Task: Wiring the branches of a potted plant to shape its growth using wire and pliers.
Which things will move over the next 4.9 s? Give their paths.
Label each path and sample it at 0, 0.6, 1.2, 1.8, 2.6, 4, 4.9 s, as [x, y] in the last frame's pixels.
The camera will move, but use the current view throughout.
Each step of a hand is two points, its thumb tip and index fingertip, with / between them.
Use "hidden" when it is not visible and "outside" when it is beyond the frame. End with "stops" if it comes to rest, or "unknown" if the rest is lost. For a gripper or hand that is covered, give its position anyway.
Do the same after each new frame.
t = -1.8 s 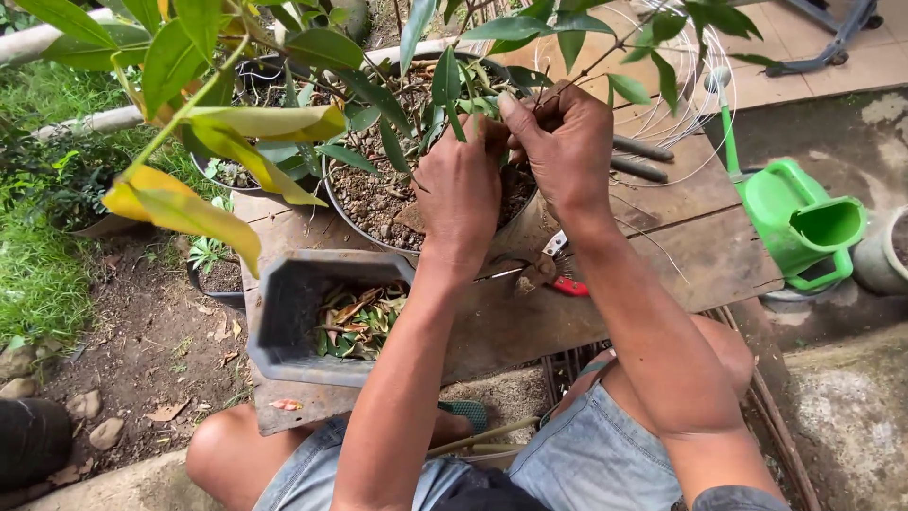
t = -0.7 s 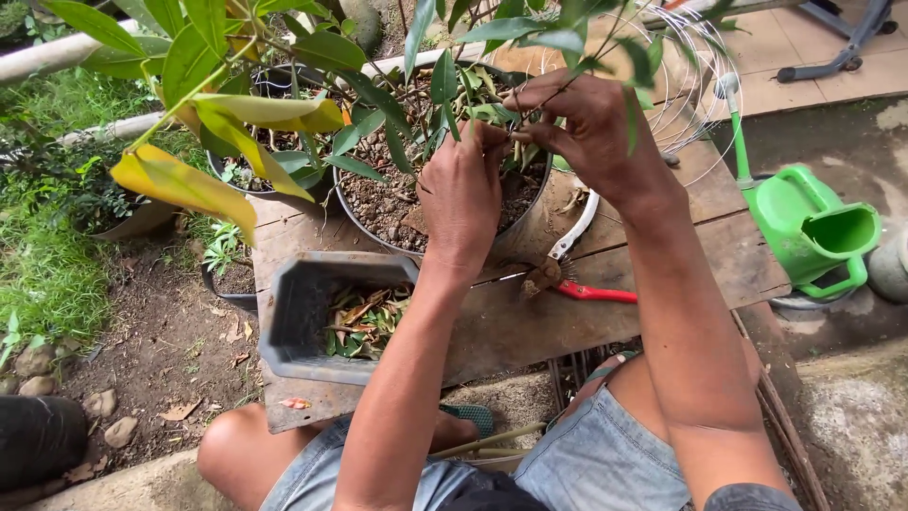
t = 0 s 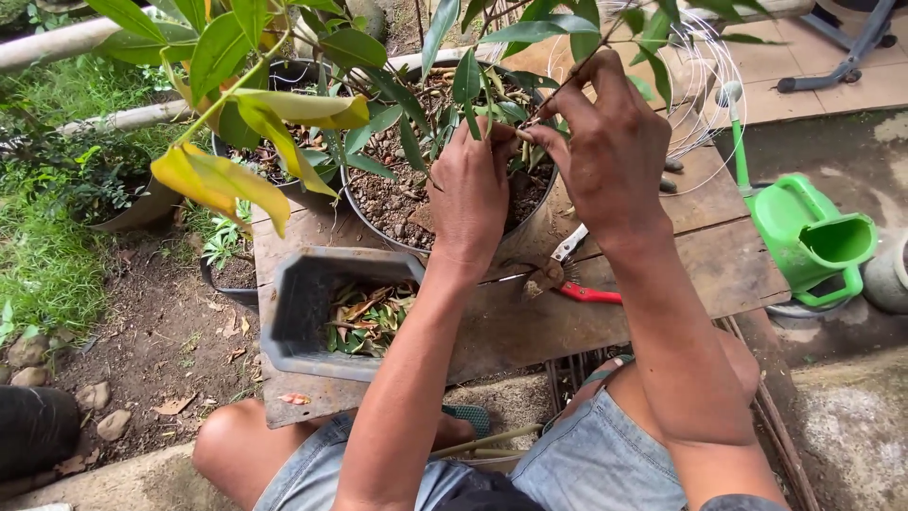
short piece of silver wire: [522, 131] [541, 125] [543, 124] [535, 120] [515, 119] [522, 113] [526, 110]
left hand: [507, 136]/[504, 133] [505, 139]/[504, 136] [521, 128]/[521, 127] [513, 126]/[511, 122] [515, 133]/[519, 128] [512, 139]/[513, 136] [501, 115]/[506, 106]
right hand: [525, 135]/[556, 109] [550, 120]/[560, 114] [562, 130]/[556, 128] [561, 131]/[551, 134] [521, 124]/[513, 120] [546, 108]/[531, 91] [534, 110]/[563, 85]

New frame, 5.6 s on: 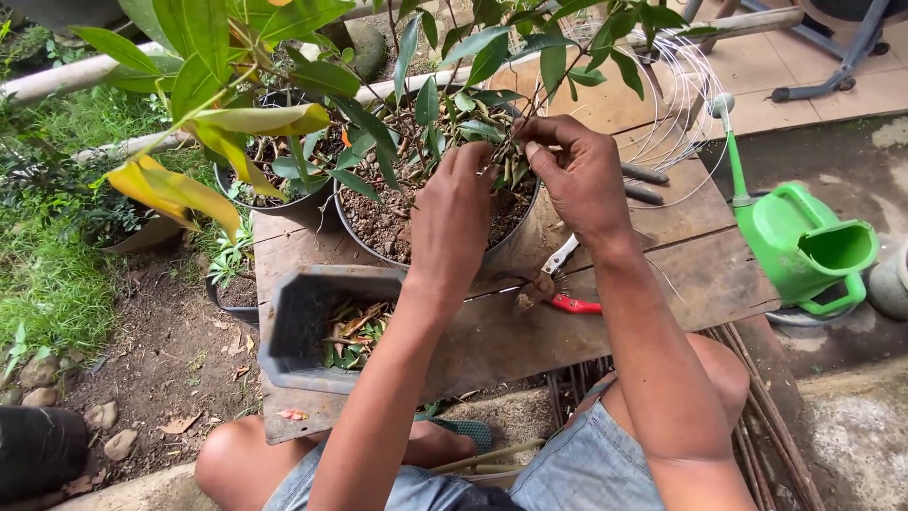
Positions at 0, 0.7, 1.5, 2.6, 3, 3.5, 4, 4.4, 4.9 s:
leafy plant in round pot: [437, 135] [436, 131] [432, 133] [422, 135] [423, 137] [415, 134] stops
short piece of silver wire: [514, 145] [513, 120] [509, 131] [520, 127] [514, 136] [493, 117] [499, 115] [506, 125] [508, 122]
left hand: [487, 169]/[487, 152] [506, 130]/[508, 137] [511, 152]/[505, 150] [492, 139]/[487, 141] [493, 140]/[488, 142] [502, 146]/[498, 148] [492, 137]/[494, 122] [497, 140]/[502, 128] [508, 138]/[505, 125]
right hand: [528, 145]/[518, 129] [517, 103]/[508, 100] [501, 104]/[493, 95] [538, 109]/[554, 113] [528, 127]/[542, 139] [490, 100]/[500, 112] [498, 96]/[506, 104] [489, 97]/[508, 98] [508, 76]/[516, 85]

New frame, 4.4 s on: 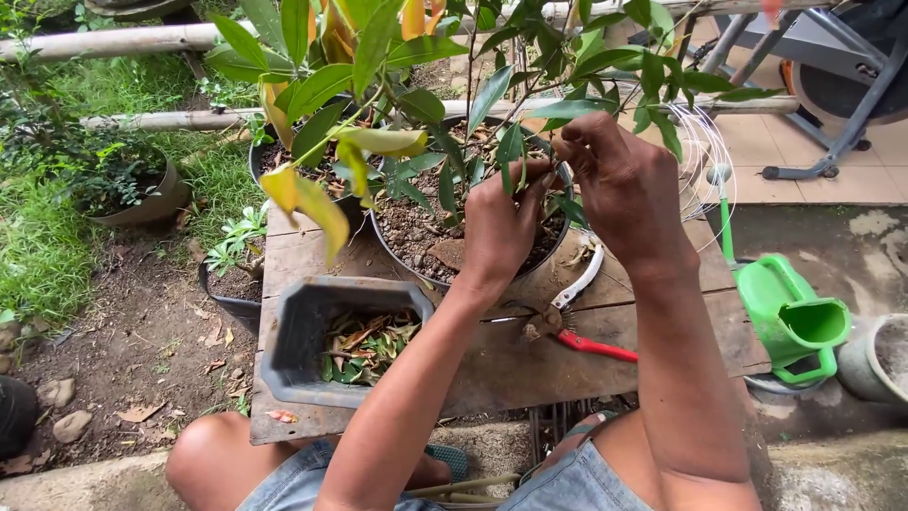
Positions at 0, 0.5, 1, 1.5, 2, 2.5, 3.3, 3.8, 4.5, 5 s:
short piece of silver wire: [562, 165] [565, 162] [566, 167] [573, 168] [562, 160] [560, 163] [564, 167] [574, 172] [613, 198] [608, 149]
left hand: [546, 176]/[553, 167] [560, 177]/[559, 164] [562, 183]/[558, 180] [563, 172]/[559, 178] [561, 172]/[558, 176] [551, 172]/[549, 175] [557, 179]/[549, 180] [545, 172]/[540, 182] [555, 175]/[552, 182] [563, 181]/[554, 186]
right hand: [557, 138]/[573, 141] [577, 122]/[581, 131] [572, 130]/[581, 132] [635, 151]/[635, 139] [566, 133]/[554, 135] [554, 129]/[554, 126] [579, 113]/[586, 108] [612, 151]/[624, 159] [587, 186]/[591, 183] [590, 137]/[585, 152]

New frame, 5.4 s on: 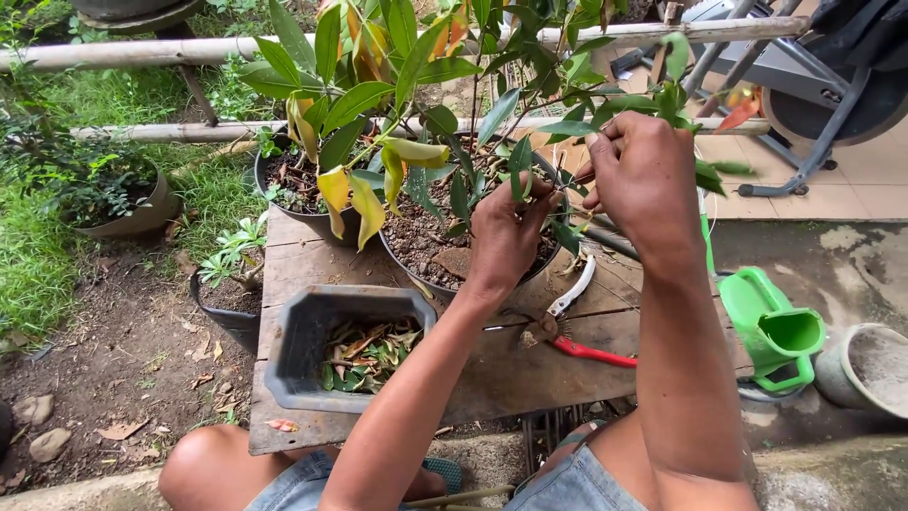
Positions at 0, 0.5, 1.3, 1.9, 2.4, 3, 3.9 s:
short piece of silver wire: [573, 179] [577, 178] [569, 166] [566, 165] [568, 171] [606, 184] [581, 177]
left hand: [563, 194]/[552, 197] [567, 190]/[554, 198] [566, 187]/[555, 202] [555, 182]/[547, 189] [550, 173]/[557, 161] [551, 172]/[552, 165] [554, 176]/[558, 169]
right hand: [595, 138]/[592, 153] [597, 135]/[624, 105] [591, 146]/[566, 147] [565, 136]/[577, 89] [577, 158]/[590, 132] [563, 154]/[599, 177] [590, 174]/[591, 170]

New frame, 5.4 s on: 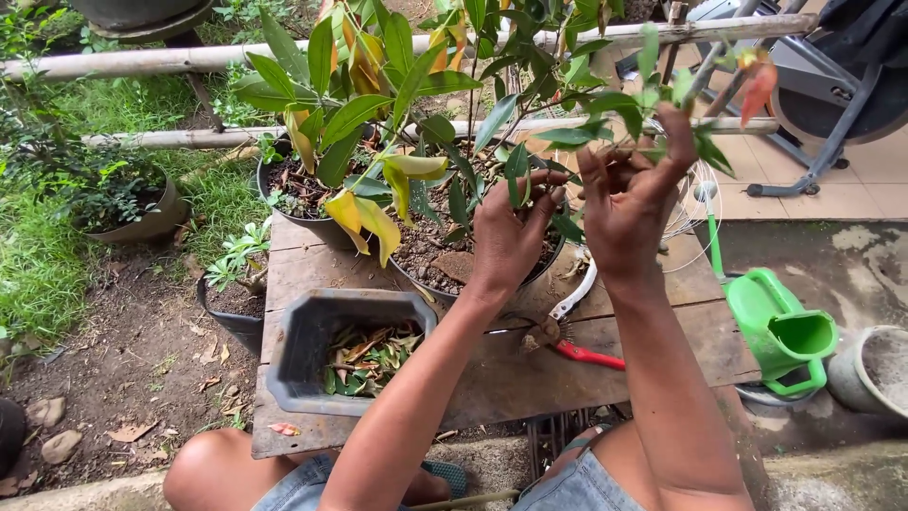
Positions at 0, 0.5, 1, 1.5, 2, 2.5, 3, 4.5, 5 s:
leafy plant in round pot: [474, 176] [479, 175] [488, 169] [483, 170] [487, 173] [493, 173] [498, 169] [492, 171] [482, 174]
short piece of silver wire: [573, 179] [565, 179] [569, 174] [571, 175] [570, 177] [592, 156] [594, 155] [583, 160] [578, 154]
left hand: [560, 188]/[564, 174] [565, 191]/[554, 161] [522, 220]/[528, 190] [507, 225]/[509, 210] [508, 232]/[513, 210] [594, 183]/[575, 146] [591, 163]/[582, 171] [592, 168]/[582, 191] [583, 170]/[571, 186]
right hand: [585, 145]/[659, 108] [588, 156]/[581, 146] [587, 160]/[582, 150] [594, 166]/[586, 156] [589, 173]/[582, 159] [616, 144]/[610, 128] [601, 151]/[601, 136] [620, 170]/[605, 176] [591, 153]/[609, 128]

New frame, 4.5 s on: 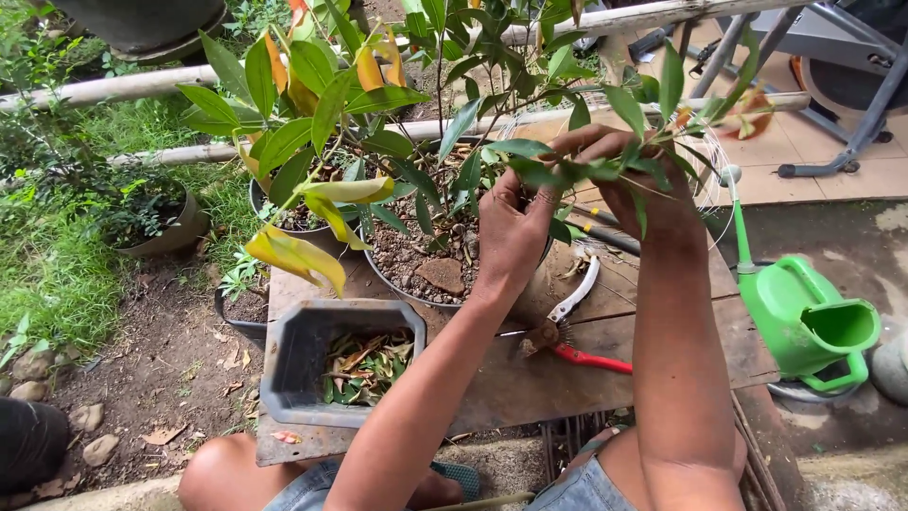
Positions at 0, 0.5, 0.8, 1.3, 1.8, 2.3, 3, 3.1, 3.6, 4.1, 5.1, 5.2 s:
leafy plant in round pot: [460, 179] [455, 181] [454, 179] [452, 179] [446, 178] [434, 179] stops
short piece of silver wire: [553, 162] [553, 155] [555, 157] [547, 157] [549, 158] [559, 163] [545, 165] [547, 164] [562, 157] [556, 157] [570, 177] [577, 181]
left hand: [565, 170]/[558, 194] [556, 172]/[549, 189] [562, 180]/[554, 179] [544, 169]/[541, 168] [553, 176]/[548, 174] [542, 163]/[549, 149] [542, 171]/[549, 160] [544, 170]/[549, 160] [544, 174]/[551, 160] [540, 173]/[548, 160] [553, 188]/[559, 174] [554, 188]/[563, 177]
right hand: [588, 172]/[575, 178] [568, 153]/[585, 125] [576, 141]/[599, 113] [570, 179]/[579, 175] [584, 174]/[609, 175] [598, 192]/[605, 201] [575, 177]/[572, 181] [574, 172]/[572, 183] [657, 211]/[672, 198] [575, 164]/[568, 168] [578, 171]/[578, 177] [583, 171]/[581, 180]

